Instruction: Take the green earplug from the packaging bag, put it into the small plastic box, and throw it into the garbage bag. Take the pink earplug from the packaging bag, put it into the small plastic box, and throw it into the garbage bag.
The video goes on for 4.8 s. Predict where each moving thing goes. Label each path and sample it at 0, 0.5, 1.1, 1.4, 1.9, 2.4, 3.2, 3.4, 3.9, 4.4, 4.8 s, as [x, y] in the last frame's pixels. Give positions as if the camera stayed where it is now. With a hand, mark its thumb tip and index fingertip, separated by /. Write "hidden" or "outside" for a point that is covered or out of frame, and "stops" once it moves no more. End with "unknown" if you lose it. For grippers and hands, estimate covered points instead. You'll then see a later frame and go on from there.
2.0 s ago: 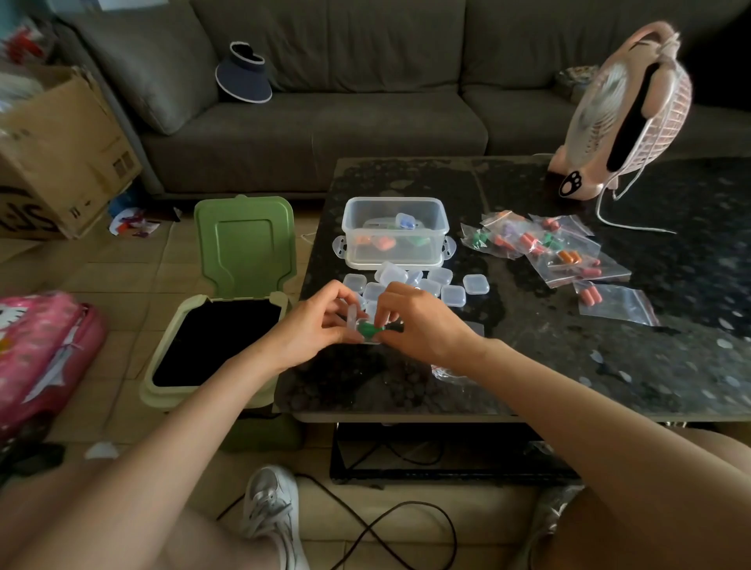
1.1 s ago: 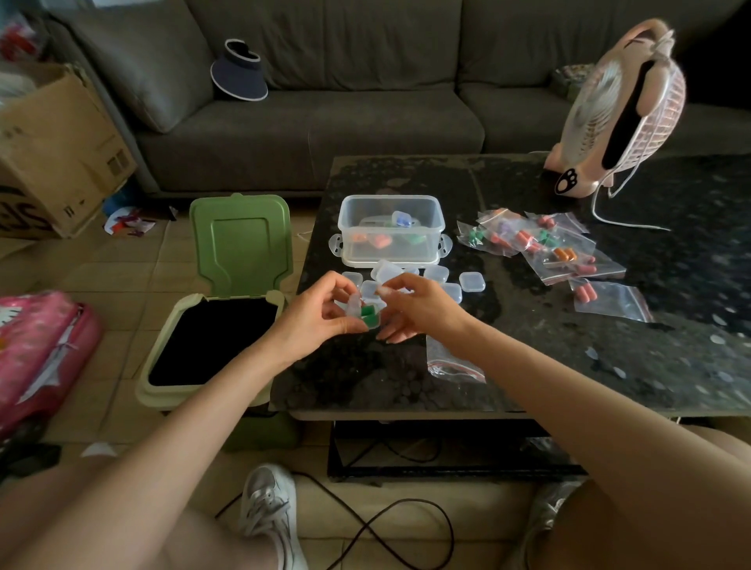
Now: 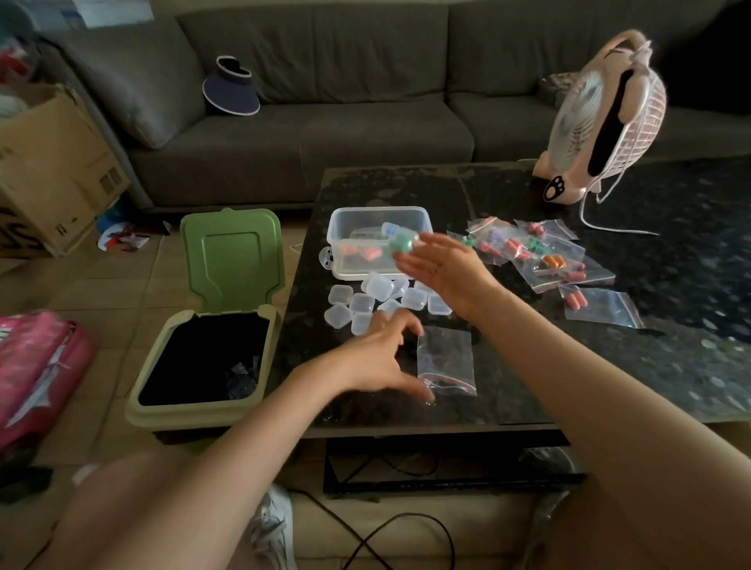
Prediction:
small clear plastic box (for green earplugs): [404, 242] [408, 248] [412, 256] stops
green earplugs: [404, 243] [408, 250] [412, 257] stops
empty clear zip bag: [446, 361] [433, 351] [240, 321] [231, 364] hidden hidden hidden hidden hidden hidden hidden
clear zip bag: [602, 307] [602, 307] [602, 307] [602, 307] [602, 307] [602, 307] [427, 303] [417, 279] [420, 310] [413, 316] [390, 311]
pink earplug: [571, 302] [571, 302] [571, 302] [571, 302] [571, 302] hidden hidden hidden [434, 334] [416, 338] [387, 334]
pink earplug: [580, 300] [580, 300] [580, 300] [580, 300] [580, 300] hidden hidden hidden [434, 321] [418, 328] [391, 325]
left hand: [436, 397]/[421, 336] [420, 360]/[413, 360] [213, 319]/[217, 312] [222, 351]/[214, 348] [244, 325]/[232, 318] [418, 299]/[423, 297] [430, 296]/[403, 284] [413, 289]/[413, 287] [397, 295]/[400, 293] [400, 282]/[404, 281] [403, 277]/[379, 287]
right hand: [415, 247]/[412, 238] [392, 252]/[387, 242] [387, 295]/[382, 289] [396, 302]/[389, 295] [404, 307]/[398, 299] [508, 295]/[529, 258] [446, 278]/[430, 262] [444, 267]/[430, 246] [415, 289]/[418, 293] [417, 279]/[419, 284] [413, 294]/[405, 276]

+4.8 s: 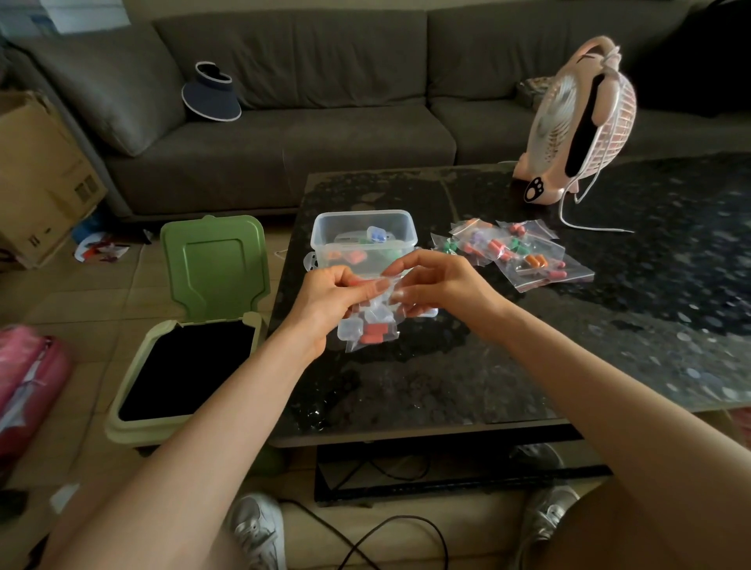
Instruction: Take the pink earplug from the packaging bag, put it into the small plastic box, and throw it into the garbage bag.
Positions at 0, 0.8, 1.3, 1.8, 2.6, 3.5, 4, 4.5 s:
clear zip bag: [374, 315] [381, 327] [374, 328] [394, 342] [381, 349] [370, 339] [375, 330] [374, 327]
pink earplug: [372, 338] [378, 354] [364, 352] [389, 369] [400, 355] [377, 350] [373, 357] [367, 365]
pink earplug: [375, 329] [384, 343] [375, 343] [396, 358] [407, 350] [367, 338] [362, 347] [362, 350]
left hand: [387, 281]/[363, 291] [391, 299]/[388, 284] [394, 292]/[384, 276] [399, 304]/[391, 315] [349, 340]/[356, 343] [344, 327]/[355, 340] [353, 329]/[360, 343] [355, 331]/[363, 340]
right hand: [397, 297]/[389, 280] [408, 306]/[397, 291] [401, 308]/[388, 288] [413, 319]/[395, 307] [410, 343]/[403, 334] [398, 323]/[400, 322] [400, 302]/[404, 302] [397, 297]/[399, 299]

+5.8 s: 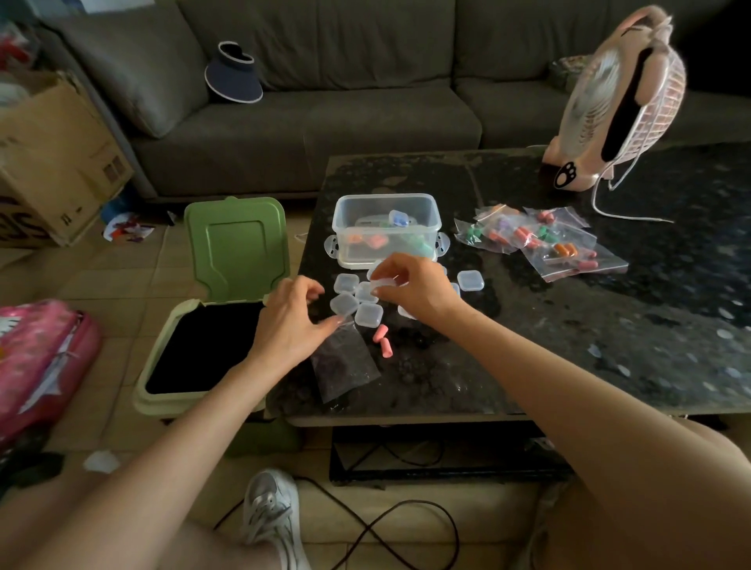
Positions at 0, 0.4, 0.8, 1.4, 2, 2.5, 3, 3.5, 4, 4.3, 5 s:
pink earplug: [386, 348] [386, 348] [386, 348] [386, 348] [386, 348] [386, 348] [386, 348] [384, 350] [392, 333] [396, 331] [404, 338]
small clear plastic box (for pink earplugs): [383, 284] [354, 283] [354, 289] [363, 284] [363, 285] [343, 303] [345, 312] [342, 312] [344, 306] [346, 302] [356, 307]
left hand: [344, 317]/[321, 291] [373, 294]/[345, 268] [365, 295]/[361, 274] [376, 298]/[358, 263] [377, 302]/[360, 274] [367, 327]/[343, 296] [373, 340]/[345, 308] [356, 329]/[340, 308] [371, 318]/[348, 262] [372, 312]/[342, 278] [384, 333]/[355, 298]
right hand: [376, 288]/[375, 278] [364, 279]/[355, 279] [360, 287]/[369, 288] [364, 280]/[356, 277] [363, 285]/[366, 285] [405, 318]/[378, 325] [378, 326]/[374, 321] [381, 336]/[375, 329] [395, 332]/[381, 328] [397, 330]/[388, 324] [396, 333]/[404, 329]

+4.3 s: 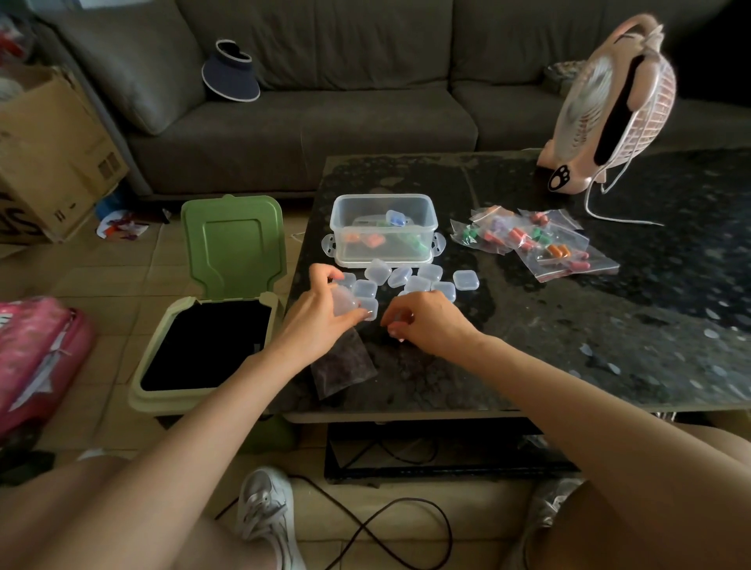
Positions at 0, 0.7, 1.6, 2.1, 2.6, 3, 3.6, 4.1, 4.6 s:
pink earplug: [392, 329] [400, 336] [379, 308] [369, 306] [365, 296] [365, 298] [367, 296] [370, 296] [384, 216]
pink earplug: hidden hidden [382, 305] [373, 302] [368, 292] [367, 295] [370, 292] [372, 293] [386, 208]
small clear plastic box (for pink earplugs): [343, 300] [353, 305] [366, 303] [368, 301] [364, 292] [364, 294] [367, 293] [370, 293] [385, 213]
left hand: [369, 310]/[339, 276] [381, 331]/[352, 297] [385, 323]/[368, 288] [378, 319]/[379, 283] [379, 312]/[366, 284] [382, 319]/[362, 287] [384, 314]/[371, 284] [379, 308]/[376, 271] [332, 335]/[308, 309]
right hand: [393, 329]/[384, 322] [392, 332]/[400, 327] [376, 308]/[377, 293] [372, 297]/[374, 291] [374, 305]/[369, 293] [375, 303]/[376, 293] [379, 295]/[376, 289] [377, 289]/[378, 278] [401, 216]/[407, 210]

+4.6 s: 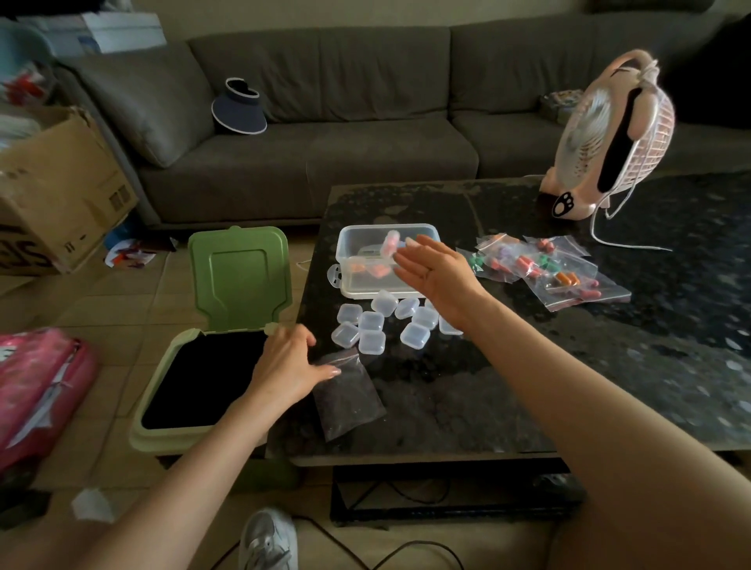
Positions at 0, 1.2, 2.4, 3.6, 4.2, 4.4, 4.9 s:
pink earplug: [390, 248] [369, 252] stops
pink earplug: [392, 240] [375, 249] stops
small clear plastic box (for pink earplugs): [391, 244] [371, 250] stops
clear zip bag with pink earplugs: [535, 273] [535, 273] [488, 310] [400, 367] [398, 355] [398, 353] [409, 359]
left hand: [338, 369]/[313, 342] [277, 325]/[253, 311] [425, 334]/[424, 327] [422, 331]/[409, 335] [420, 326]/[409, 328] [422, 326]/[399, 327] [416, 327]/[415, 318]
right hand: [407, 249]/[412, 241] [399, 300]/[390, 296] [496, 297]/[488, 295] [426, 351]/[426, 330] [433, 337]/[431, 319] [432, 338]/[428, 322] [432, 339]/[431, 331]

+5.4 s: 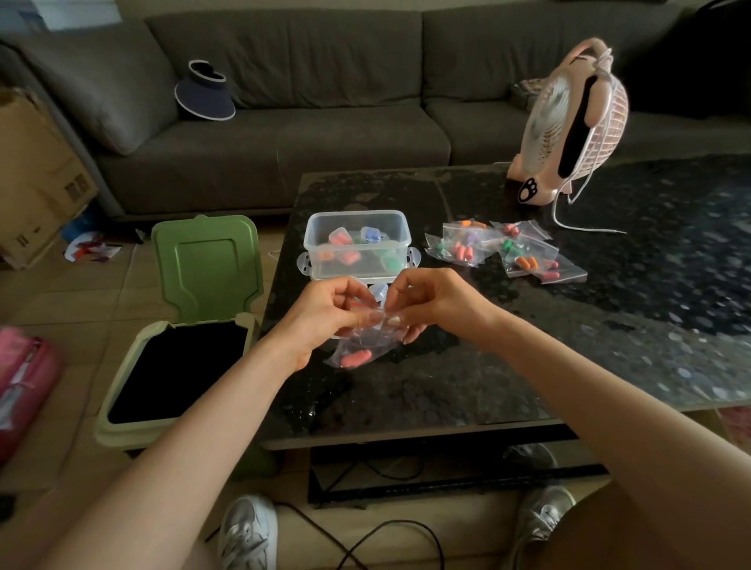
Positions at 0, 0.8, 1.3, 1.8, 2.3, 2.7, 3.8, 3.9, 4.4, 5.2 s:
clear zip bag with pink earplugs: [364, 342] [377, 341] [386, 340] [392, 319] [391, 314] [395, 319] [398, 331] [394, 334] [377, 331] [380, 328]
left hand: [384, 316]/[377, 302] [389, 326]/[376, 324] [389, 314]/[386, 311] [388, 308]/[375, 298] [383, 292]/[370, 289] [377, 295]/[368, 291] [366, 311]/[372, 319] [364, 324]/[370, 330] [356, 343]/[357, 348] [353, 333]/[353, 347]
right hand: [395, 322]/[390, 310] [396, 321]/[400, 315] [397, 314]/[393, 297] [396, 313]/[381, 285] [398, 327]/[396, 318] [392, 321]/[404, 327] [401, 317]/[404, 303] [406, 328]/[402, 307] [399, 313]/[400, 314] [389, 308]/[395, 304]

